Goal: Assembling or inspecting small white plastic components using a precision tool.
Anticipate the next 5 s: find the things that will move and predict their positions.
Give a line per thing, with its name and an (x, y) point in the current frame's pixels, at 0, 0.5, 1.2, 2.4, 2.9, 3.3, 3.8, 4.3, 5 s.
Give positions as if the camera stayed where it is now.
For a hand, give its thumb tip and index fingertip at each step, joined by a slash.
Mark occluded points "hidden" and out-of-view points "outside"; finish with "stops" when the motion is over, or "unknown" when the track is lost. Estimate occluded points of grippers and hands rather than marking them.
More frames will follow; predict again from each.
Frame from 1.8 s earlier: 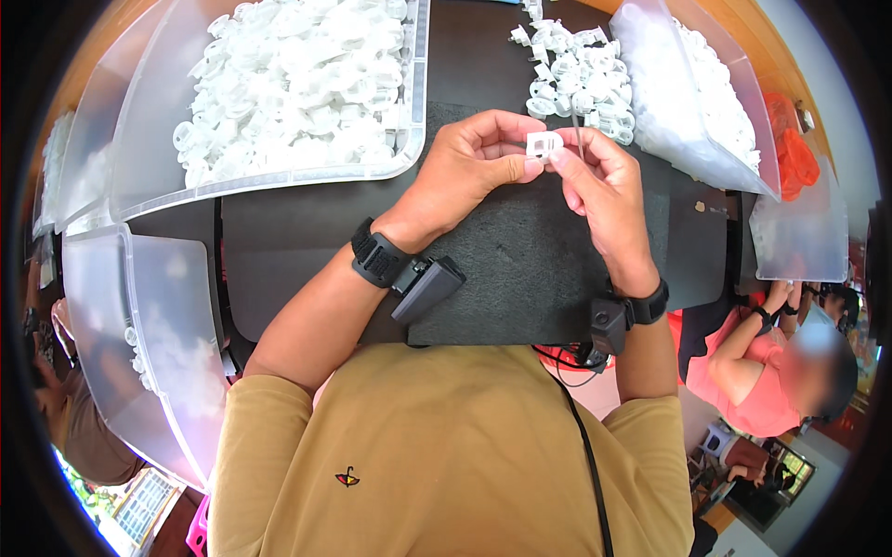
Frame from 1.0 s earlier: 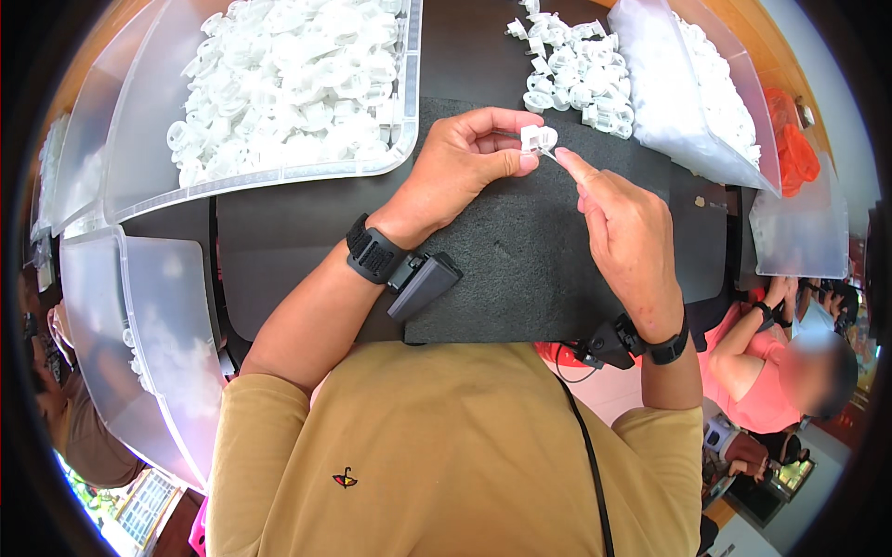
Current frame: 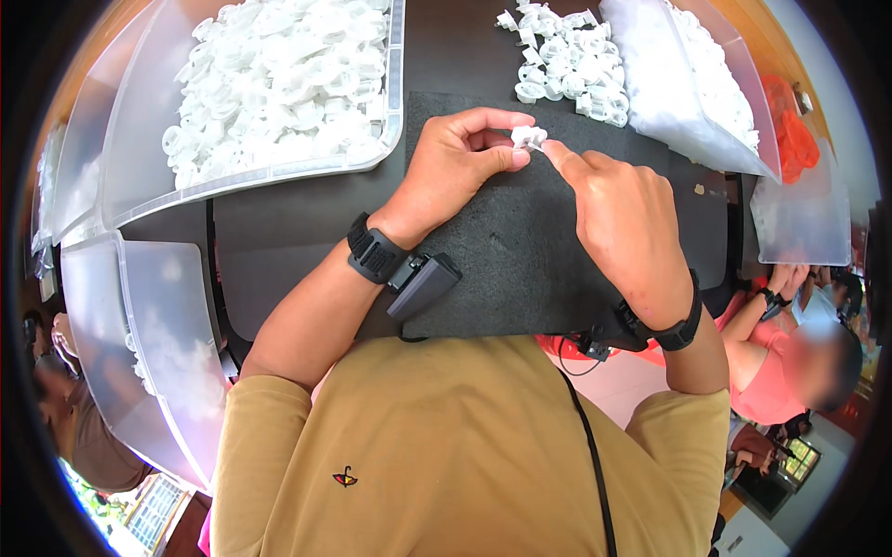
small round white plastic component: (528, 138) (533, 146) (519, 121) (520, 120) (518, 117) (518, 124) (531, 125) outside hidden
thin metal precision tool with dark handle: (541, 149) (545, 156) (559, 137) (542, 129) (538, 125) (536, 132) (555, 105) (558, 116) (561, 129)
left hand: (524, 159)/(529, 126) (529, 167)/(535, 134) (520, 136)/(522, 106) (521, 136)/(518, 108) (522, 135)/(516, 105) (521, 141)/(519, 112) (531, 139)/(538, 110) (535, 154)/(543, 137) (503, 114)/(511, 100)
right hand: (589, 181)/(559, 149) (590, 182)/(567, 155) (598, 183)/(575, 135) (595, 179)/(562, 129) (583, 178)/(557, 127) (583, 175)/(556, 133) (546, 125)/(543, 101) (533, 5)/(534, 0) (541, 125)/(533, 106)

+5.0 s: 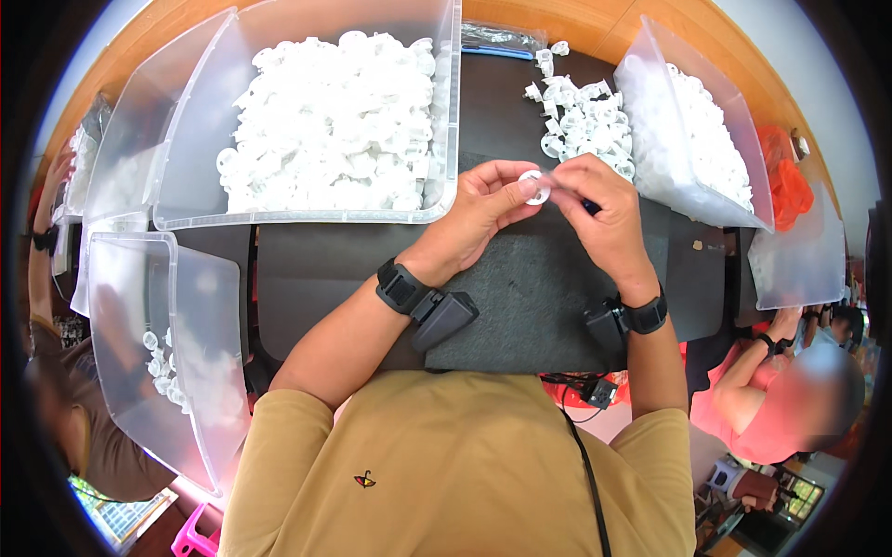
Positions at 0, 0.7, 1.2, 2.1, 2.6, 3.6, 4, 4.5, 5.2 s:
small round white plastic component: (534, 187) (544, 184) (546, 197) (548, 198) (536, 181) (566, 178) (558, 175) stops
thin metal precision tool with dark handle: (574, 196) (581, 175) (575, 177) (574, 181) (569, 217) (288, 308) (217, 318) (215, 301) (230, 298)
left hand: (527, 182)/(533, 168) (541, 201)/(539, 173) (545, 214)/(544, 189) (546, 214)/(547, 187) (536, 198)/(534, 171) (553, 196)/(549, 174) stops
right hand: (558, 192)/(553, 176) (554, 189)/(550, 178) (554, 187)/(556, 188) (554, 192)/(557, 190) (579, 225)/(565, 202) (307, 312)/(218, 249) (239, 305)/(164, 286) (232, 285)/(171, 274) (235, 264)/(173, 261)

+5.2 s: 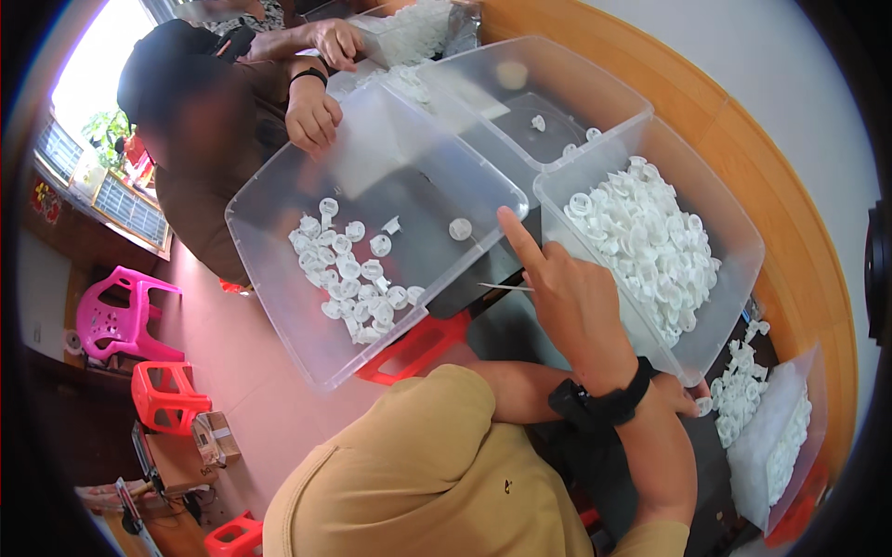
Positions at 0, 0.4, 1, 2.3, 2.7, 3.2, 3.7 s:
thin metal precision tool with dark handle: (523, 288) hidden hidden (704, 417) (704, 413) stops
right hand: (545, 274)/(519, 220) (456, 505)/(515, 328) outside/(711, 514) (695, 443)/(710, 414) stops

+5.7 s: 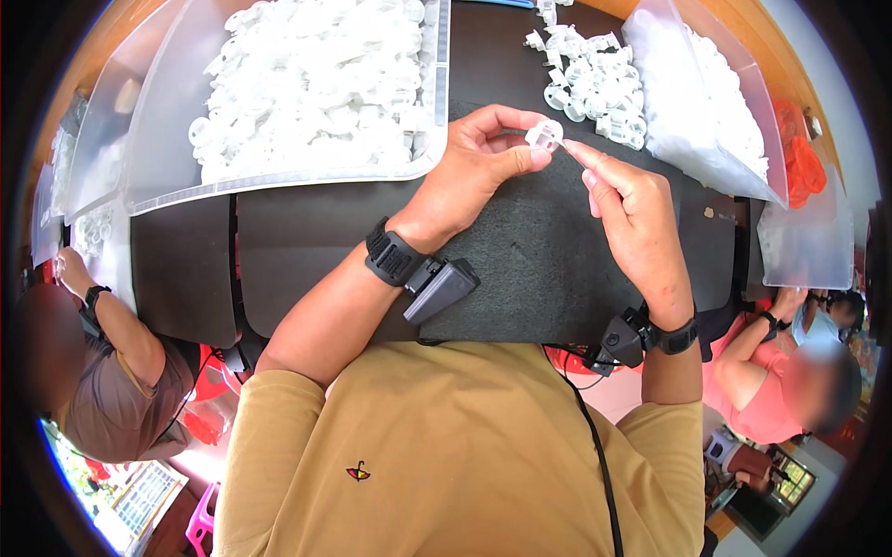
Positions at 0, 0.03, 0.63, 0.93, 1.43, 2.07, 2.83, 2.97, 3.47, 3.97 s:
thin metal precision tool with dark handle: (563, 146) (564, 147) (561, 153) (617, 163) (570, 164) (580, 172) (589, 154) (589, 152) (578, 161) (607, 130)
left hand: (546, 153)/(543, 123) (546, 154)/(543, 124) (550, 171)/(550, 143) (550, 155)/(547, 120) (551, 159)/(547, 121) (555, 163)/(550, 125) (552, 159)/(548, 121) (552, 158)/(546, 120) (548, 154)/(551, 120) (555, 159)/(556, 123)
right hand: (591, 178)/(573, 146) (592, 179)/(574, 148) (605, 189)/(580, 153) (601, 169)/(600, 128) (560, 165)/(559, 135) (563, 167)/(564, 145) (565, 159)/(559, 139) (564, 159)/(555, 140) (561, 160)/(553, 142) (569, 141)/(563, 127)

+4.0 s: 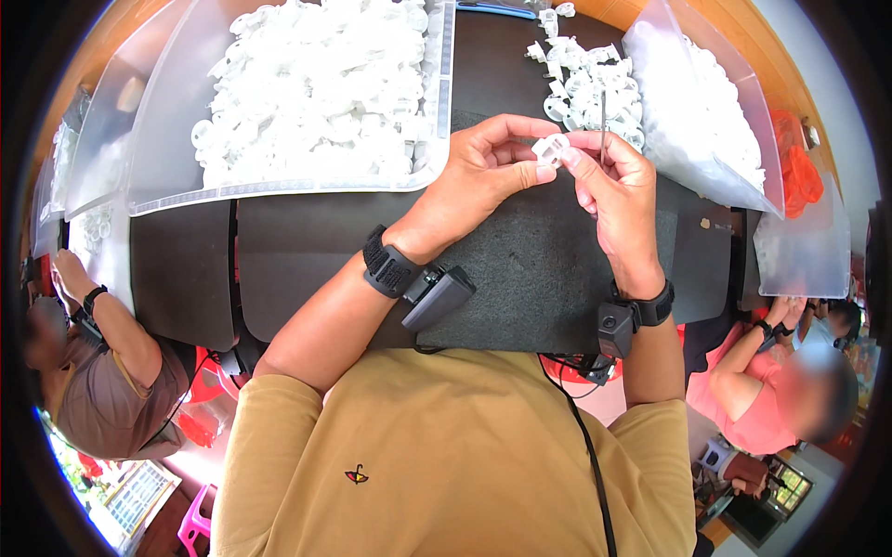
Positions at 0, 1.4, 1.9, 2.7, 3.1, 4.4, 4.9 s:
thin metal precision tool with dark handle: (604, 142) (562, 169) (558, 170) (553, 175) (548, 175) (569, 172) (566, 171)
right hand: (565, 153)/(560, 139) (578, 197)/(563, 162) (579, 203)/(561, 165) (571, 211)/(561, 171) (578, 213)/(566, 178) (604, 208)/(581, 169) (605, 213)/(580, 171)

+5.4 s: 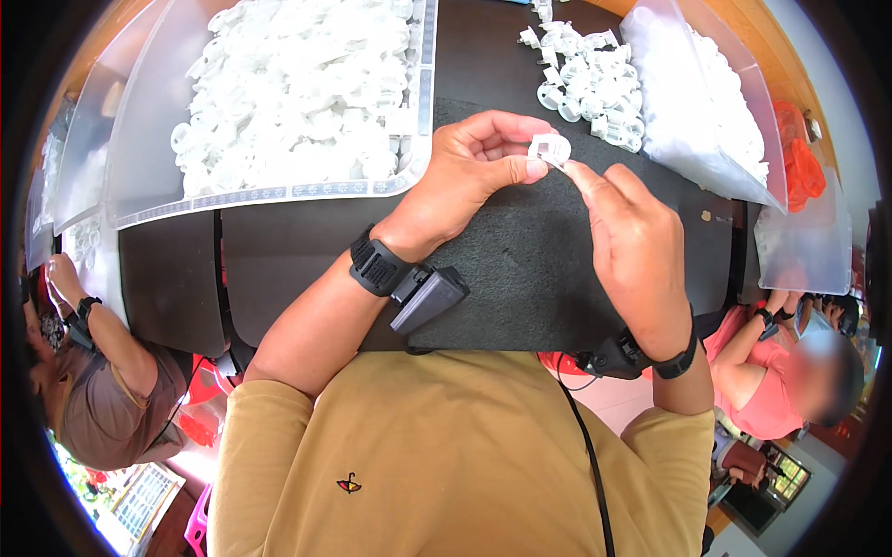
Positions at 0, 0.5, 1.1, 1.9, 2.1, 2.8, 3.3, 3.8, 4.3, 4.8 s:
thin metal precision tool with dark handle: (562, 168) (566, 163) (559, 170) (600, 145) (603, 146) (563, 167) (561, 168) (557, 167) stops
right hand: (602, 205)/(579, 164) (608, 205)/(580, 159) (602, 204)/(577, 169) (570, 156)/(570, 142) (574, 155)/(574, 147) (598, 207)/(576, 162) (595, 210)/(573, 167) (595, 211)/(574, 166) (592, 202)/(578, 164) (594, 193)/(581, 168)

